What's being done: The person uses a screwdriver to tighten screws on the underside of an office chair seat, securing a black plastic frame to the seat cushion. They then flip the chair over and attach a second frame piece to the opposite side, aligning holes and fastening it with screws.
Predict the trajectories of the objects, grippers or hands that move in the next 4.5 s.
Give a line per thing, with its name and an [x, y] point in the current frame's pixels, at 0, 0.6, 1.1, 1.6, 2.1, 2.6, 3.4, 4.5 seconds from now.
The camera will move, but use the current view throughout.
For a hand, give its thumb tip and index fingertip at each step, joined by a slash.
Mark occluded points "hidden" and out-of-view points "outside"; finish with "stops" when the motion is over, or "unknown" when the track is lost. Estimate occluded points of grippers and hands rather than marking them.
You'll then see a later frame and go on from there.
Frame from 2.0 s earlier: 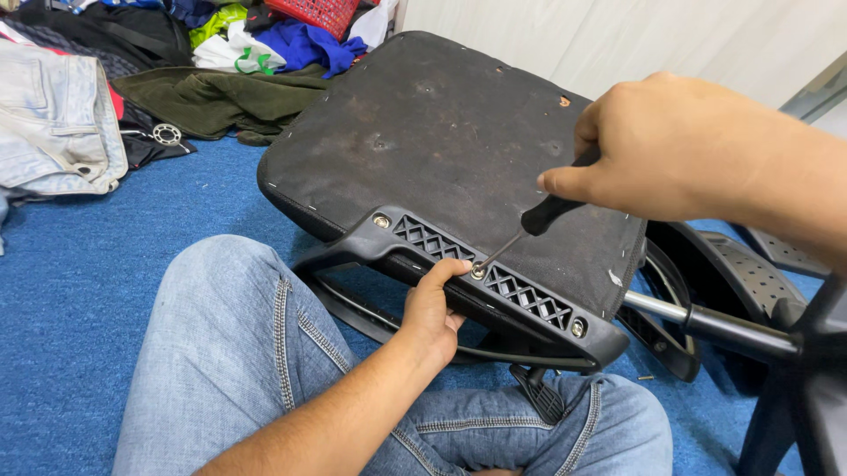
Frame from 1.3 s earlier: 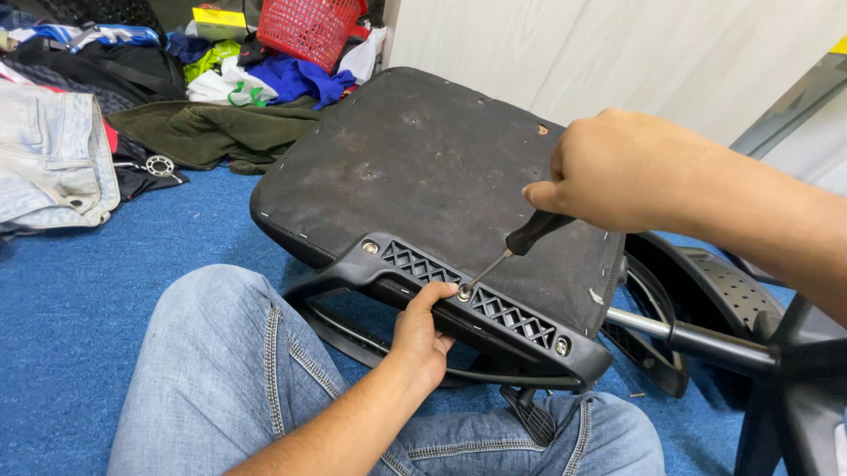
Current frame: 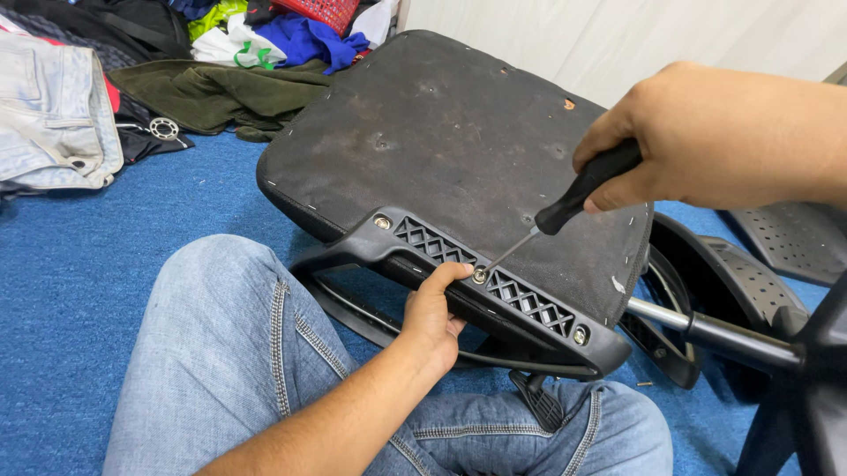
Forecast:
black-handled screwdriver: [557, 214] [549, 214] [545, 218] [541, 221] [544, 210] [556, 222] [566, 225] [555, 221]
right hand: [591, 212]/[589, 176] [593, 216]/[549, 182] [573, 227]/[602, 190] [576, 204]/[599, 174] [598, 205]/[583, 165] [571, 183]/[635, 188] [582, 187]/[659, 197] [597, 232]/[593, 180]

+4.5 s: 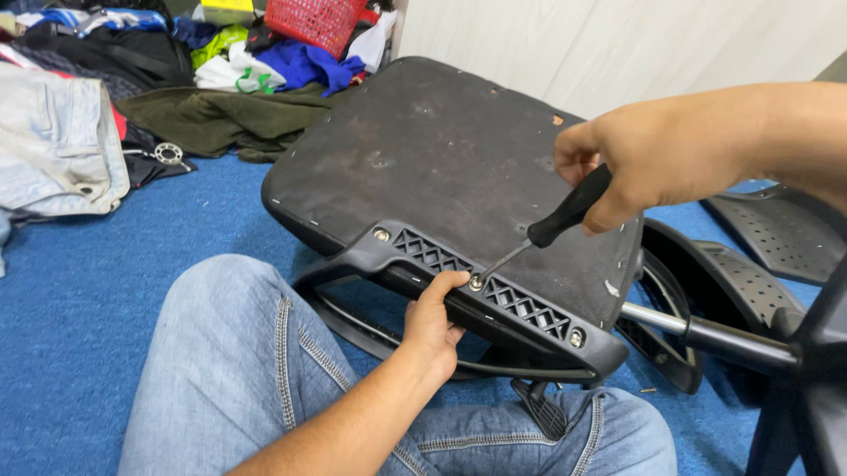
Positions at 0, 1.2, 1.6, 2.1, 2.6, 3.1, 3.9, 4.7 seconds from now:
black-handled screwdriver: [549, 229] [549, 228] [542, 226] [550, 232] [549, 223] [554, 228] [544, 222] [528, 230]
right hand: [589, 237]/[584, 189] [567, 210]/[597, 199] [585, 235]/[583, 180] [568, 214]/[605, 209] [592, 215]/[594, 184] [585, 242]/[579, 174] [577, 231]/[583, 194] [541, 211]/[574, 196]

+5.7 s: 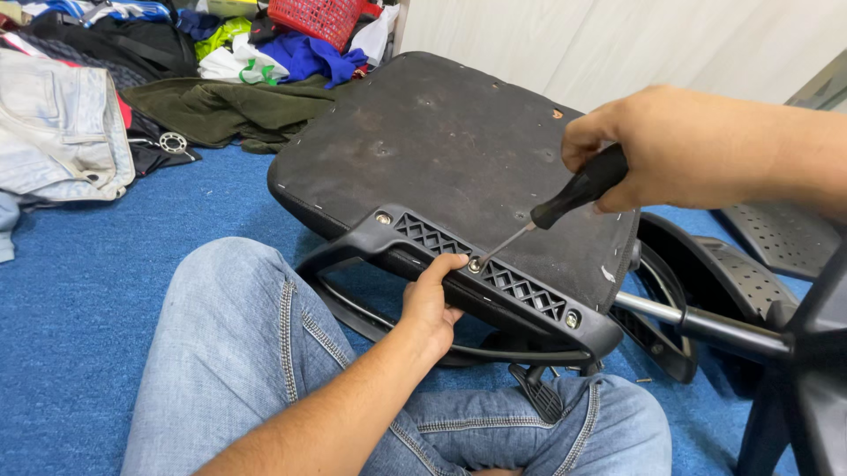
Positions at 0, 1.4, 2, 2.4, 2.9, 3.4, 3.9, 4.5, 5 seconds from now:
black-handled screwdriver: [551, 212] [558, 198] [697, 281] [687, 268] [695, 226] [684, 219] [563, 293] [517, 353] [508, 350]
black chair seat cushion: [453, 176] [464, 178] [477, 185] [490, 190] [504, 213] [495, 168] [431, 162] [414, 212] [418, 214]
black plastic armrest frame: [468, 260] [468, 260] [467, 262] [463, 266] [445, 293] [348, 205] [292, 114] [319, 137] [335, 139]
left hand: [460, 258]/[459, 266] [458, 257]/[452, 263] [463, 257]/[465, 264] [458, 256]/[463, 264] [447, 273]/[456, 280] [360, 180]/[388, 186] [314, 93]/[330, 105] [367, 115]/[370, 87] [475, 288]/[480, 305]
right hand: [615, 207]/[603, 174] [588, 159]/[650, 182] [686, 239]/[681, 263] [673, 239]/[664, 248] [688, 180]/[655, 187] [680, 183]/[696, 155] [564, 250]/[579, 229] [524, 308]/[532, 295] [521, 312]/[524, 303]

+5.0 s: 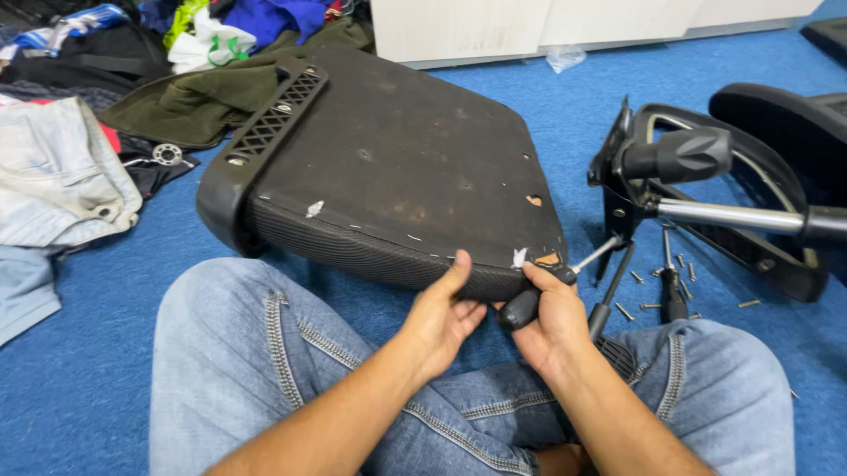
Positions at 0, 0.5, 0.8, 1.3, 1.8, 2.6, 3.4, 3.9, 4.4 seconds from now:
black-handled screwdriver: [532, 299] [637, 287] [665, 266] [654, 284] [660, 271] stops
black plastic armrest frame: [735, 238] [735, 238] [735, 238] [735, 238] [735, 238] [721, 181] [742, 180] [768, 108] outside
chair base with gas lift and tilt mechanism: [787, 222] [787, 222] [787, 222] [787, 222] [787, 222] [787, 222] [724, 200] [796, 212] [786, 219]
left hand: [461, 251]/[481, 263] [468, 251]/[475, 253] [464, 255]/[474, 258] [465, 259]/[475, 261] [469, 261]/[498, 314] [691, 38]/[675, 32] [654, 79]/[645, 75] [656, 93]/[647, 86] [558, 102]/[552, 108]
right hand: [528, 262]/[532, 248] [625, 313]/[634, 270] [649, 277]/[657, 287] [643, 274]/[657, 257] [673, 215]/[661, 222] [703, 207]/[709, 202] [651, 177]/[657, 182] [727, 103]/[763, 99] [658, 18]/outside

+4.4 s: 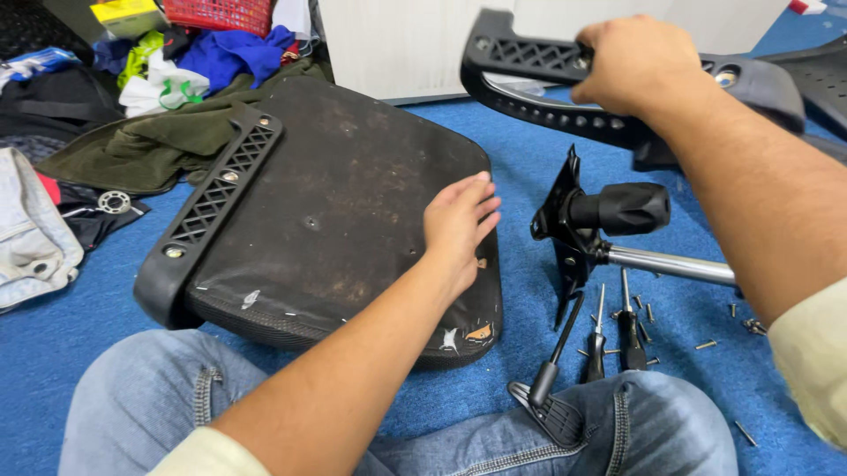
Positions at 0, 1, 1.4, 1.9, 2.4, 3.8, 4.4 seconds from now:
black chair seat cushion: [351, 218] [351, 218] [351, 225] [357, 225] [317, 210] [310, 186] [285, 182]
black plastic armrest frame: [602, 66] [395, 219] [444, 216] [470, 225] [504, 238] [432, 199] [410, 204]
left hand: [486, 180]/[486, 179] [367, 197]/[390, 224] [360, 327]/[364, 365] [389, 332]/[385, 330] [331, 312]/[339, 307] [315, 265]/[334, 261] [238, 263]/[276, 261]
right hand: [578, 101]/[583, 46] [393, 277]/[397, 283] [443, 257]/[441, 271] [477, 263]/[469, 282] [509, 257]/[497, 283] [437, 199]/[425, 202] [416, 199]/[401, 199]

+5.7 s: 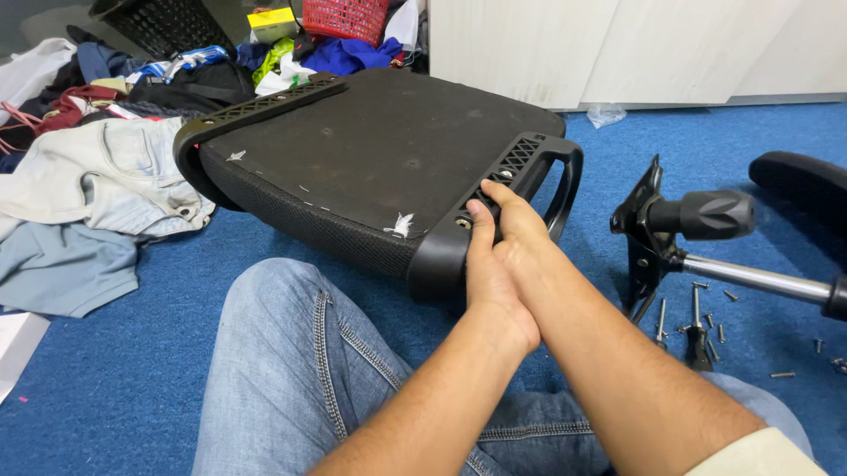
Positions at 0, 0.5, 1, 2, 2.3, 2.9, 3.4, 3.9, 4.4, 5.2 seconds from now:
black chair seat cushion: [377, 159] [362, 164] [353, 160] [445, 141] [464, 154] [477, 147] [466, 147] [463, 147] [452, 142] [412, 152]
black plastic armrest frame: [500, 178] [478, 184] [446, 194] [413, 190] [418, 212] [426, 205] [400, 196] [401, 205] [403, 200] [413, 205]
left hand: [470, 203]/[540, 216] [456, 199]/[482, 204] [411, 215]/[424, 226] [321, 197]/[348, 205] [324, 218]/[358, 224] [361, 199]/[374, 203] [342, 185]/[361, 187] [340, 195]/[359, 201] [335, 199]/[357, 196] [341, 201]/[353, 196]
right hand: [489, 180]/[473, 186] [495, 178]/[473, 213] [512, 148]/[483, 152] [521, 173]/[507, 165] [535, 209]/[528, 201] [529, 191]/[519, 192] [525, 257]/[567, 249] [514, 274]/[563, 264] [430, 244]/[435, 179] [454, 236]/[457, 188]

